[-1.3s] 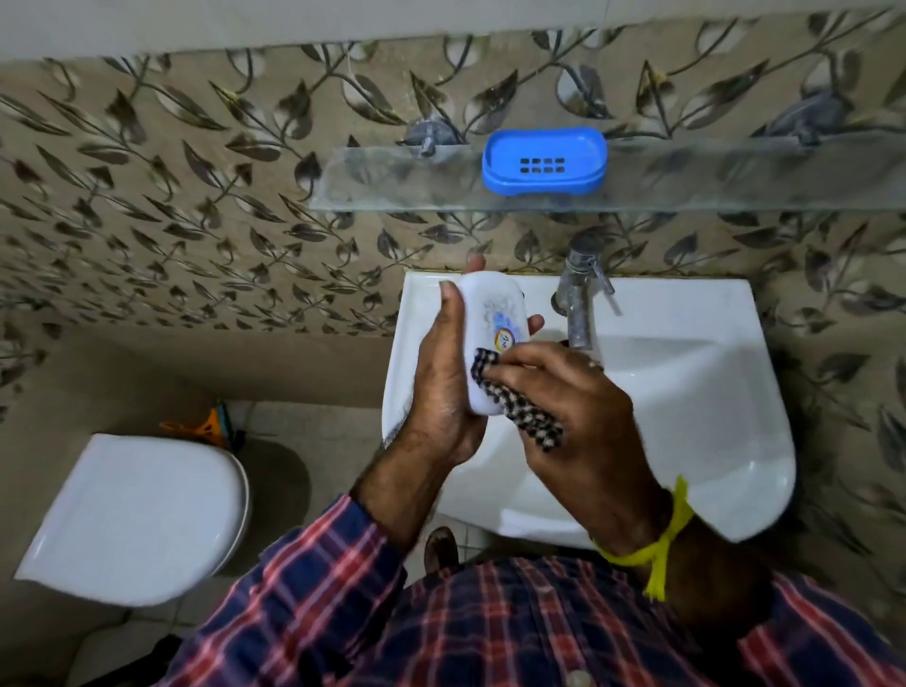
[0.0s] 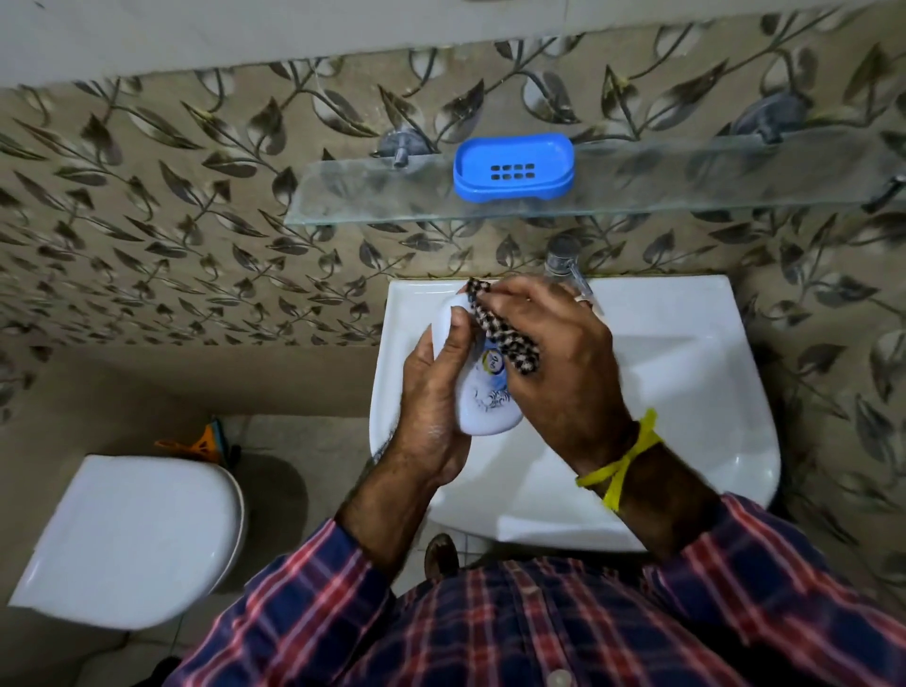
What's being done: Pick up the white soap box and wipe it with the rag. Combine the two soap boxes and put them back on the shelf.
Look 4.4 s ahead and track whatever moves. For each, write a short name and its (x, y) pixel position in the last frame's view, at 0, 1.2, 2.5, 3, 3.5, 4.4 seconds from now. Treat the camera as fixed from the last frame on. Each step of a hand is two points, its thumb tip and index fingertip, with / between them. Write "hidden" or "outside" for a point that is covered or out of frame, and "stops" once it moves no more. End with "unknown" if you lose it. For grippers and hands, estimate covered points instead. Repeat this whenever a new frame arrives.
white soap box lid: (481, 368) (438, 377) (391, 350) (448, 349) (426, 259) (471, 217)
blue slotted soap box base: (514, 169) (514, 169) (514, 169) (514, 169) (514, 170) (564, 290)
black-and-white checkered rag: (504, 333) (551, 432) (450, 313) stops
left hand: (473, 315)/(485, 309) (425, 338)/(419, 334) (361, 313)/(424, 330) (444, 313)/(464, 323) (408, 223)/(427, 231) (461, 184)/(468, 149)
right hand: (511, 335)/(488, 294) (548, 390)/(557, 387) (490, 324)/(504, 312) (511, 290)/(520, 298) (513, 213)/(547, 132) (516, 276)/(553, 210)

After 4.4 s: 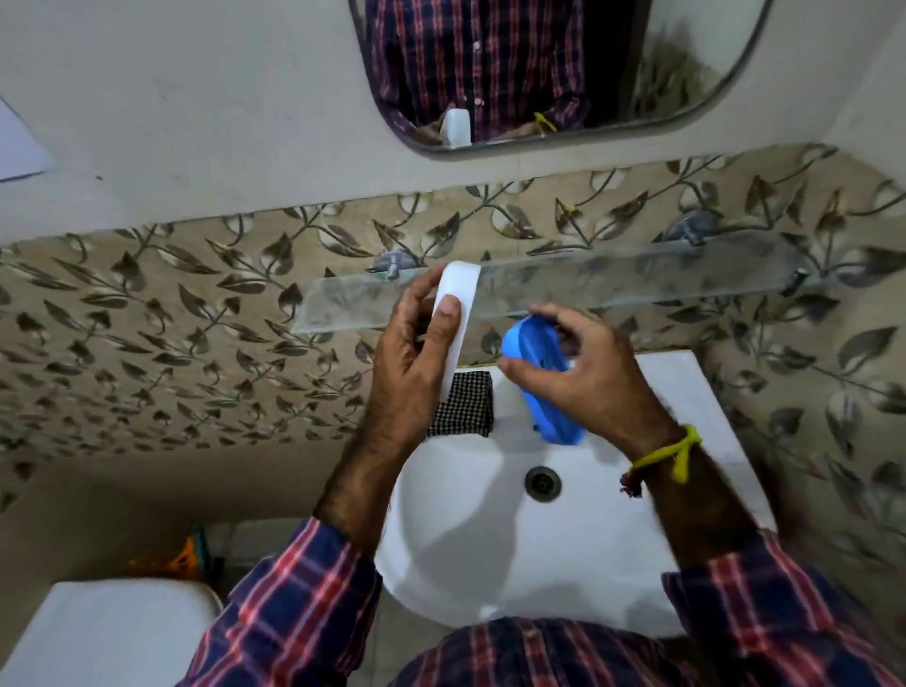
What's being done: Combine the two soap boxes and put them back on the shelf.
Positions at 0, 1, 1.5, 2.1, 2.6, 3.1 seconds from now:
white soap box lid: (456, 323) (498, 344) (505, 355) (517, 296) (510, 248) (510, 264)
blue slotted soap box base: (542, 377) (524, 353) (525, 360) (557, 293) (519, 283) (512, 296)
left hand: (446, 299)/(449, 271) (488, 315)/(481, 277) (487, 326)/(481, 295) (532, 347)/(479, 271) (504, 293)/(455, 191) (500, 309)/(445, 208)
right hand: (499, 368)/(525, 310) (520, 305)/(523, 277) (526, 309)/(515, 291) (545, 265)/(557, 257) (538, 263)/(562, 243) (537, 298)/(571, 243)

